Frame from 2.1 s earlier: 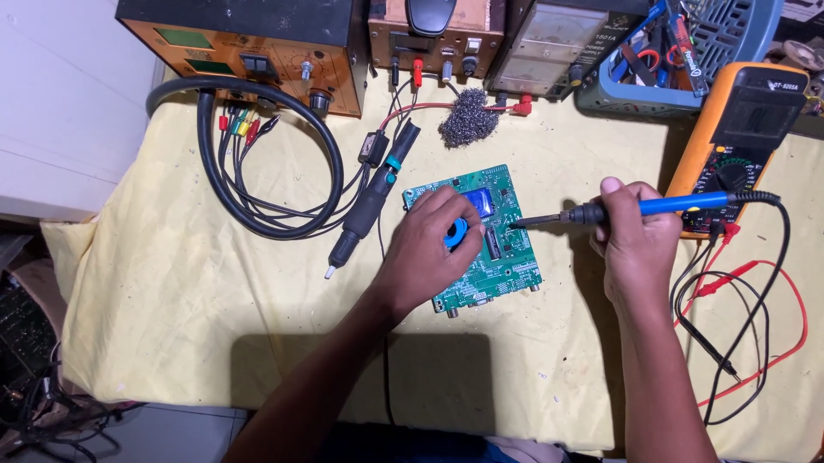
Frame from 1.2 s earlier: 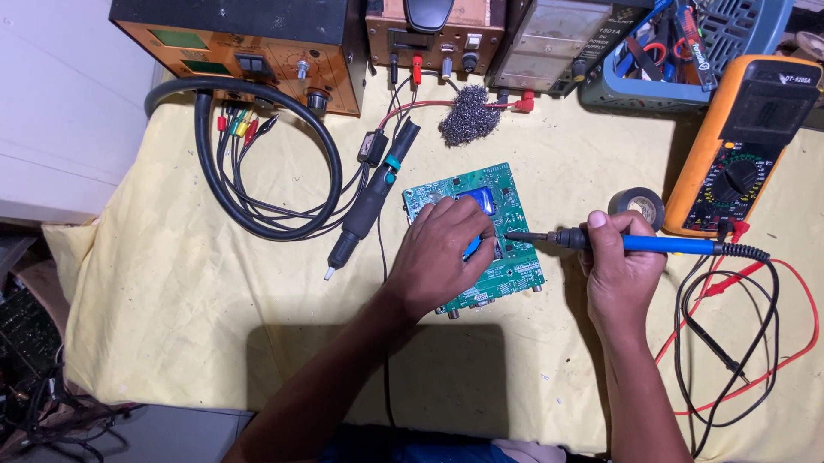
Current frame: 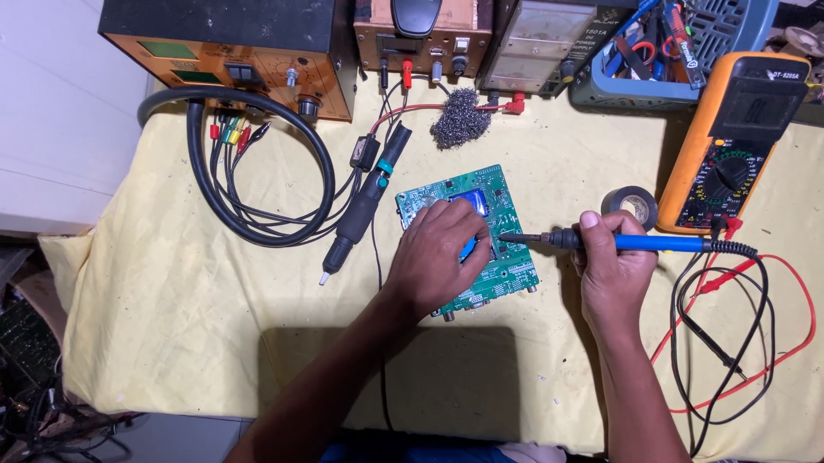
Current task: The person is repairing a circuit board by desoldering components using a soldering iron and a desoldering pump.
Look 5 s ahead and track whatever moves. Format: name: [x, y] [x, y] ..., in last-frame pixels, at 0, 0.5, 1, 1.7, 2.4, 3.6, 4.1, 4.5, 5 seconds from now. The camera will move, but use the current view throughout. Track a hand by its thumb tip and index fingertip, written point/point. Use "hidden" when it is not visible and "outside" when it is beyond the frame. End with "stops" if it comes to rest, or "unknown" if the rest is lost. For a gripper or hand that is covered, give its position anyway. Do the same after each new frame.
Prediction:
blue soldering iron: [615, 242] [614, 242] [614, 244] [613, 246] [612, 250] [613, 248] [611, 252] stops
right hand: [586, 210]/[585, 235] [586, 211]/[585, 238] [587, 213]/[584, 238] [585, 216]/[582, 240] [587, 219]/[584, 241] [582, 220]/[581, 243] [583, 222]/[582, 242] [584, 222]/[581, 243] [578, 228]/[580, 244]

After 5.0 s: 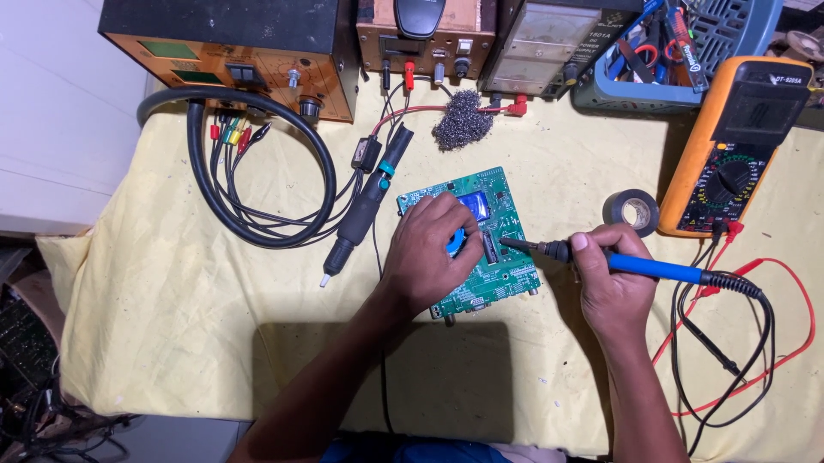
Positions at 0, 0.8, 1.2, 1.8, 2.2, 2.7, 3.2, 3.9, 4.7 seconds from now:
blue soldering iron: [612, 261] [612, 265] [610, 265] [605, 267] [575, 234] [677, 205] [638, 263] [660, 254] [659, 262]
blue solder wire spool: [455, 240] [455, 241] [455, 240] [453, 240] [453, 240] [434, 229] [450, 234] [431, 258] [426, 251]
left hand: [473, 235]/[475, 237] [473, 235]/[474, 237] [473, 234]/[474, 238] [471, 235]/[471, 238] [472, 233]/[472, 237] [454, 219]/[453, 222] [473, 224]/[471, 227] [453, 251]/[452, 249] [453, 240]/[451, 243]
right hand: [580, 231]/[581, 247] [580, 237]/[580, 249] [579, 237]/[580, 249] [562, 235]/[565, 251] [529, 218]/[542, 243] [658, 168]/[660, 200] [632, 234]/[608, 240] [654, 238]/[624, 241] [618, 242]/[649, 227]

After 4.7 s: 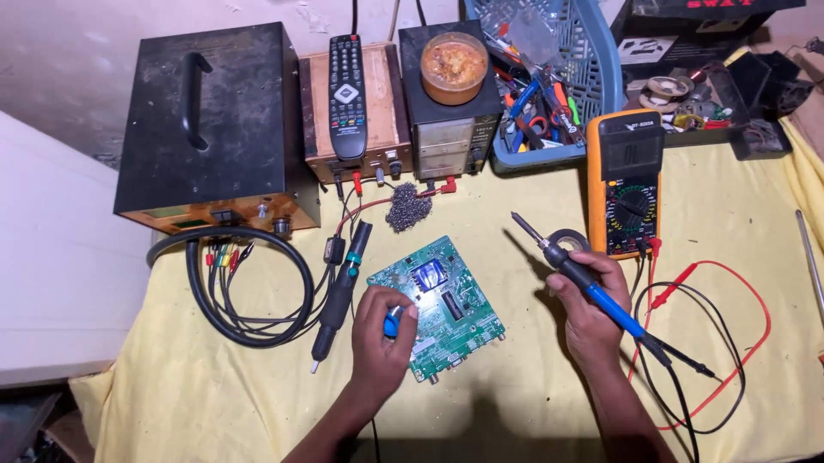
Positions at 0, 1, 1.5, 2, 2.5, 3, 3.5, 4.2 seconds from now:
blue soldering iron: [590, 287] [574, 277] [548, 271] [542, 270] [545, 275] stops
blue solder wire spool: [391, 323] [417, 302] [422, 298] [421, 298] [422, 298] [420, 298] [410, 291] [412, 290]
left hand: [411, 308]/[412, 310] [437, 289]/[436, 288] [439, 283]/[437, 288] [437, 285]/[436, 288] [437, 285]/[437, 288] [436, 285]/[436, 289] [423, 276]/[422, 282] [426, 276]/[425, 282]
right hand: [551, 277]/[574, 258] [545, 267]/[541, 265] [523, 263]/[519, 262] [518, 261]/[513, 261] [519, 272]/[513, 265] [515, 281]/[510, 272] stops

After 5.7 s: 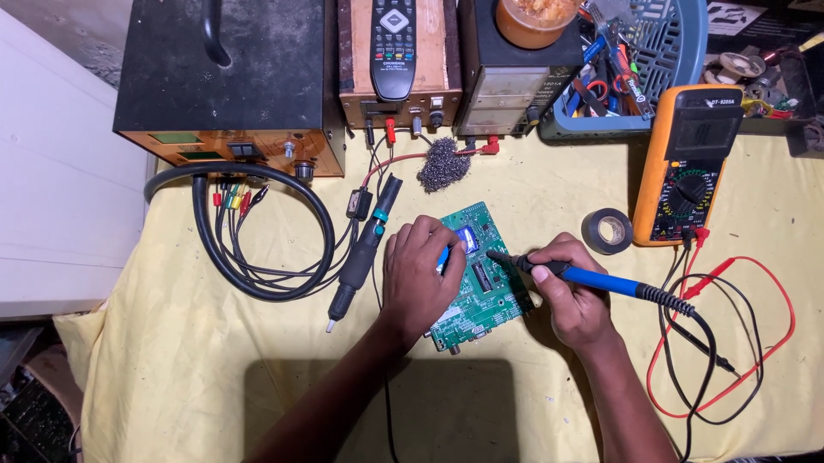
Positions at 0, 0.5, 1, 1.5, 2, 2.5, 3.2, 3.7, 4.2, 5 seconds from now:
blue soldering iron: [577, 275] [568, 270] [593, 264] [587, 264] [548, 217] [590, 231] [587, 251] [588, 251] [582, 232] [588, 261]
right hand: [536, 266]/[530, 258] [531, 261]/[525, 256] [558, 255]/[553, 248] [550, 256]/[545, 250] [519, 226]/[515, 227] [571, 223]/[558, 224] [562, 240]/[555, 237] [563, 240]/[554, 237] [553, 225]/[547, 227] [562, 251]/[555, 246]

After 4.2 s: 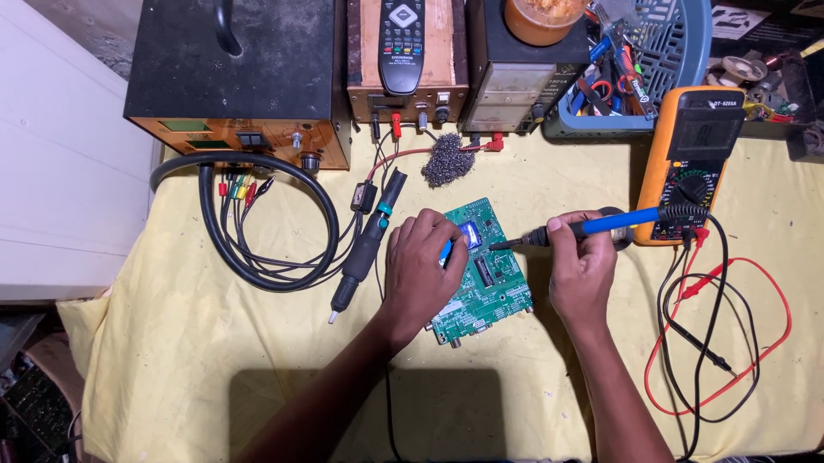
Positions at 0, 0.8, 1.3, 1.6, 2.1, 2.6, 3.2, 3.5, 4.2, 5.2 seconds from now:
blue soldering iron: [585, 228] [590, 257] [588, 257] [587, 264] [587, 268] [587, 269] [587, 271] [587, 271] [521, 203] [632, 282]
blue solder wire spool: [445, 251] [447, 250] [446, 250] [447, 250] [447, 251] [446, 251] [447, 251] [447, 251] [444, 251] [438, 214]
left hand: [461, 239]/[459, 243] [463, 238]/[460, 243] [462, 239]/[460, 241] [461, 238]/[461, 241] [461, 237]/[461, 241] [461, 240]/[460, 242] [462, 238]/[460, 242] [461, 238]/[460, 242] [461, 240]/[458, 246] [458, 217]/[447, 188]
right hand: [556, 221]/[550, 223] [565, 246]/[557, 242] [563, 247]/[555, 241] [557, 255]/[550, 247] [555, 261]/[549, 252] [556, 263]/[549, 254] [556, 264]/[551, 256] [555, 262]/[550, 256] [500, 213]/[498, 217] [614, 270]/[613, 244]

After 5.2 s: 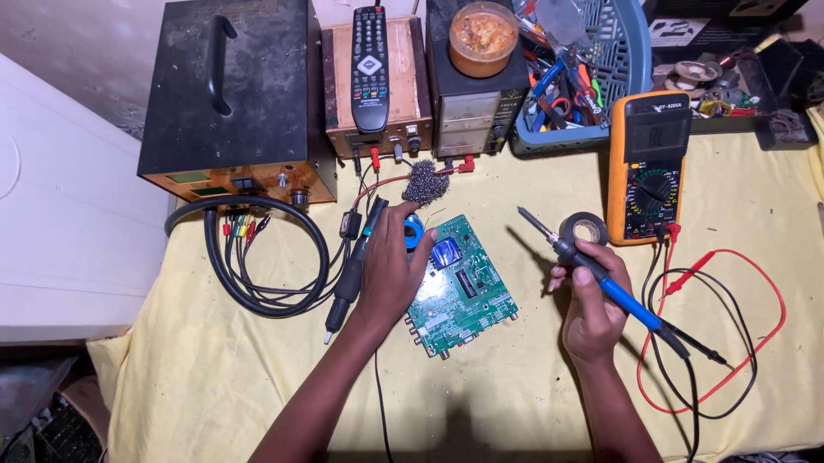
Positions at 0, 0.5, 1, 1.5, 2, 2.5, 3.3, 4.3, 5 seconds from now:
blue soldering iron: [600, 279] [626, 285] [625, 285] [627, 286] [586, 302] [577, 300] [573, 302] [569, 305] [570, 308]
black and teal desoldering pump: [353, 270] [353, 270] [353, 270] [359, 260] [387, 232] [423, 232] stops
left hand: [431, 233]/[418, 208] [437, 225]/[439, 217] [438, 233]/[433, 207] [369, 257]/[357, 238] [397, 238]/[382, 216] [434, 236]/[417, 221] stops
right hand: [580, 269]/[580, 246] [614, 272]/[601, 262] [617, 273]/[606, 265] [612, 279]/[607, 269] [563, 304]/[553, 289] [550, 300]/[540, 288] [544, 301]/[536, 291] [543, 306]/[528, 290] [542, 305]/[529, 290]

